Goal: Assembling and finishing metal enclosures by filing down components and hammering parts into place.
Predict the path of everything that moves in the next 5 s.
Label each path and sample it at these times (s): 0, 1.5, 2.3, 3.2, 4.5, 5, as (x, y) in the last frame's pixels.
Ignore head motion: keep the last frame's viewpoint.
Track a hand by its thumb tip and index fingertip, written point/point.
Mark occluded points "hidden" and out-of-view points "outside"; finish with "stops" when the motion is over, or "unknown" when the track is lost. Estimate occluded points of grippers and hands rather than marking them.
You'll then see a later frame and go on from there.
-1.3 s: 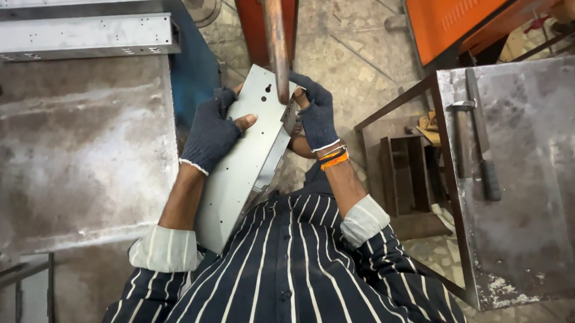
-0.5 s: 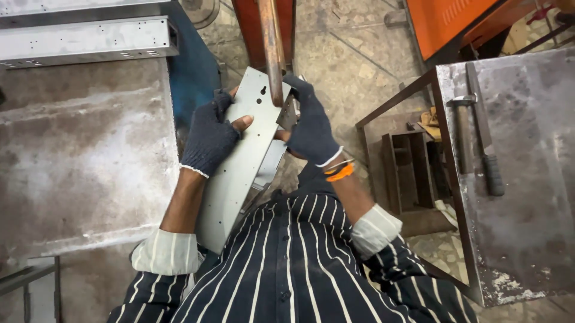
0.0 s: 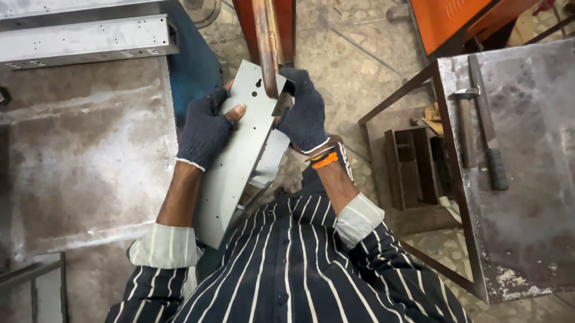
grey sheet-metal enclosure frame: (241, 153) (242, 146) (215, 133) (220, 133) (246, 155) (262, 173)
left hand: (241, 110)/(235, 82) (244, 94)/(239, 71) (238, 82)/(222, 65) (235, 84)/(220, 75) (239, 100)/(235, 106) (254, 119)/(247, 123)
right hand: (260, 109)/(282, 72) (282, 109)/(289, 62) (289, 119)/(286, 84) (288, 110)/(283, 81) (295, 94)/(290, 84) (314, 107)/(307, 102)

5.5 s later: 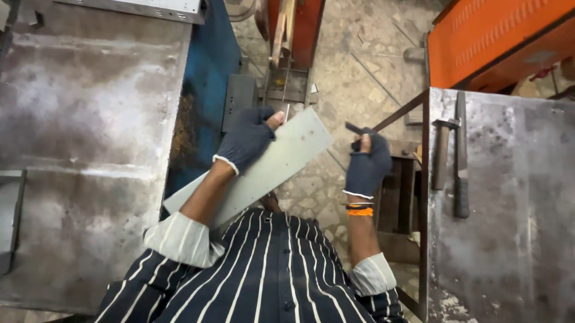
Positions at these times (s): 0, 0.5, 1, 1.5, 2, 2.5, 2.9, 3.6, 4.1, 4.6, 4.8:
grey sheet-metal enclosure frame: (256, 170) (289, 198) (309, 167) (380, 252) (449, 282) (532, 265) (567, 257) outside outside (543, 277) (539, 276)
wooden-handled hammer: (442, 151) (442, 151) (442, 151) (442, 151) (442, 151) (442, 151) (442, 151) (418, 170) (434, 145) (482, 120) (490, 117)
small flat metal strip: (356, 129) (358, 170) (343, 105) (387, 124) (373, 126) (390, 151) hidden hidden hidden hidden hidden
left hand: (280, 115)/(276, 127) (346, 177)/(343, 170) (340, 123)/(330, 136) (379, 135)/(369, 139) (374, 136)/(374, 139) (387, 158)/(383, 162) (428, 183)/(425, 187) (398, 164)/(403, 159) (440, 152)/(424, 160) (507, 127)/(488, 126) (511, 125)/(496, 124)
right hand: (362, 135)/(357, 137) (376, 173)/(373, 168) (354, 211)/(365, 206) (381, 252)/(397, 262) (456, 254)/(483, 272) (556, 215)/outside (573, 201)/outside (406, 193)/(425, 183) (437, 180)/(453, 166) (559, 176)/(571, 183) (556, 176)/(567, 185)

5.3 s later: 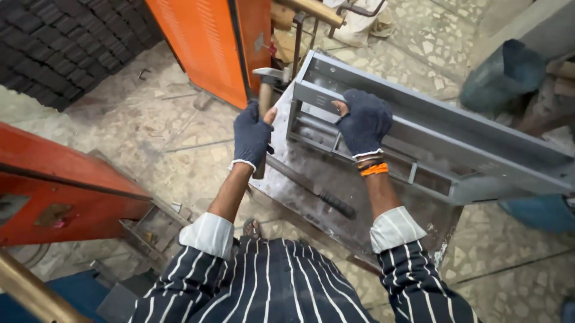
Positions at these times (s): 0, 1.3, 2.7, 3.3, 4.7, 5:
grey sheet-metal enclosure frame: (418, 139) (415, 131) (416, 135) (422, 130) (380, 111) (382, 103)
wooden-handled hammer: (264, 112) (273, 121) (273, 117) (283, 147) outside (568, 213)
small flat metal strip: hidden hidden hidden hidden (501, 123) (491, 115)
left hand: (276, 108)/(270, 116) (280, 117)/(275, 124) (286, 114)/(278, 120) (291, 143)/(287, 150) (511, 157)/(495, 136) (499, 150)/(482, 132)
right hand: (333, 104)/(345, 102) (335, 99)/(348, 96) (342, 100)/(355, 97) (346, 116)/(362, 101) (570, 204)/outside (565, 199)/outside

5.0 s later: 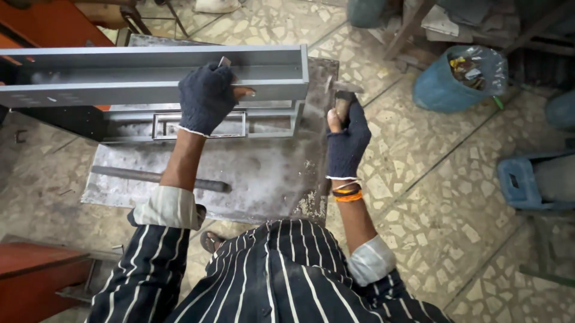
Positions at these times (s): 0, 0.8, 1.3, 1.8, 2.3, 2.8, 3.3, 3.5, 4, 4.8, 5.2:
grey sheet-metal enclosure frame: (157, 90) (172, 92) (171, 92) (171, 93) (163, 93) (163, 91) (166, 89) (157, 90) (151, 117) outside outside
wooden-handled hammer: (340, 121) (329, 124) (329, 117) (352, 87) (359, 103) (352, 96) (335, 116) (338, 122) (285, 172) (165, 188) (163, 189)
flat file with black handle: (157, 178) (157, 178) (157, 178) (157, 178) (157, 178) (157, 178) (157, 178) (157, 178) (157, 178) (157, 178) (154, 200)
small flat metal strip: (224, 63) (224, 56) (222, 58) (222, 59) (222, 59) (222, 56) (223, 59) (226, 60) (188, 93) hidden hidden
left hand: (256, 91)/(230, 81) (260, 86)/(232, 79) (259, 88)/(230, 79) (258, 88)/(229, 81) (257, 88)/(228, 83) (257, 86)/(228, 81) (259, 87)/(230, 80) (260, 87)/(231, 83) (216, 111)/(211, 95) (141, 272)/(146, 269) (113, 318)/(120, 313)
right hand: (328, 110)/(341, 96) (322, 108)/(326, 100) (321, 101)/(330, 99) (338, 81)/(354, 51) (331, 92)/(334, 59) (327, 87)/(330, 59) (323, 98)/(330, 95) (325, 104)/(332, 93) (265, 176)/(267, 172) (153, 223)/(157, 214) (181, 217)/(177, 202)

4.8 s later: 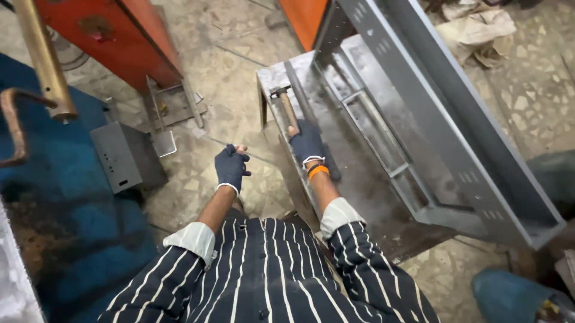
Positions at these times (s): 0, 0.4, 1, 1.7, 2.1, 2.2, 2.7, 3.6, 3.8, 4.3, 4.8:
wooden-handled hammer: (289, 112) (278, 108) stops
flat file with black handle: (307, 112) (295, 114) (253, 85) (39, 190) (44, 153) (38, 159) (34, 166) outside (11, 171) (16, 165) outside
left hand: (243, 147)/(244, 149) (189, 150)/(194, 152) (20, 199)/(38, 196) outside outside outside outside outside outside outside outside
right hand: (289, 130)/(294, 127) (297, 146)/(308, 135) (242, 124)/(248, 117) (17, 200)/outside (24, 132)/(27, 125) (16, 136)/(15, 129) outside outside outside outside outside

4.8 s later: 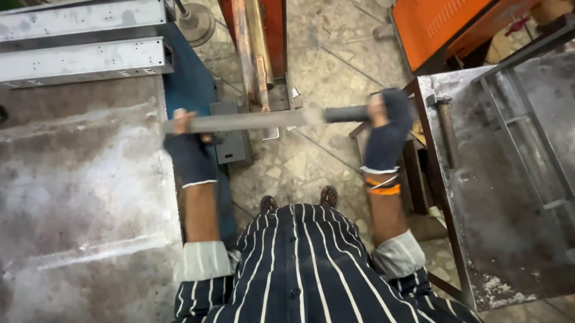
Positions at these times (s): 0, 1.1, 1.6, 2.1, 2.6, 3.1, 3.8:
flat file with black handle: (279, 118) (259, 120) (240, 133) (250, 125) (261, 112) (257, 107) (266, 143)
left hand: (179, 114)/(189, 116) (164, 118)/(177, 120) (148, 123)/(162, 127) (154, 114)/(162, 123) (154, 117)/(169, 127) (150, 108)/(162, 124) (176, 131)/(182, 141)
right hand: (376, 98)/(378, 104) (353, 99)/(352, 106) (345, 116)/(344, 121) (359, 106)/(359, 111) (372, 76)/(370, 86) (376, 76)/(375, 83) (343, 139)/(348, 141)

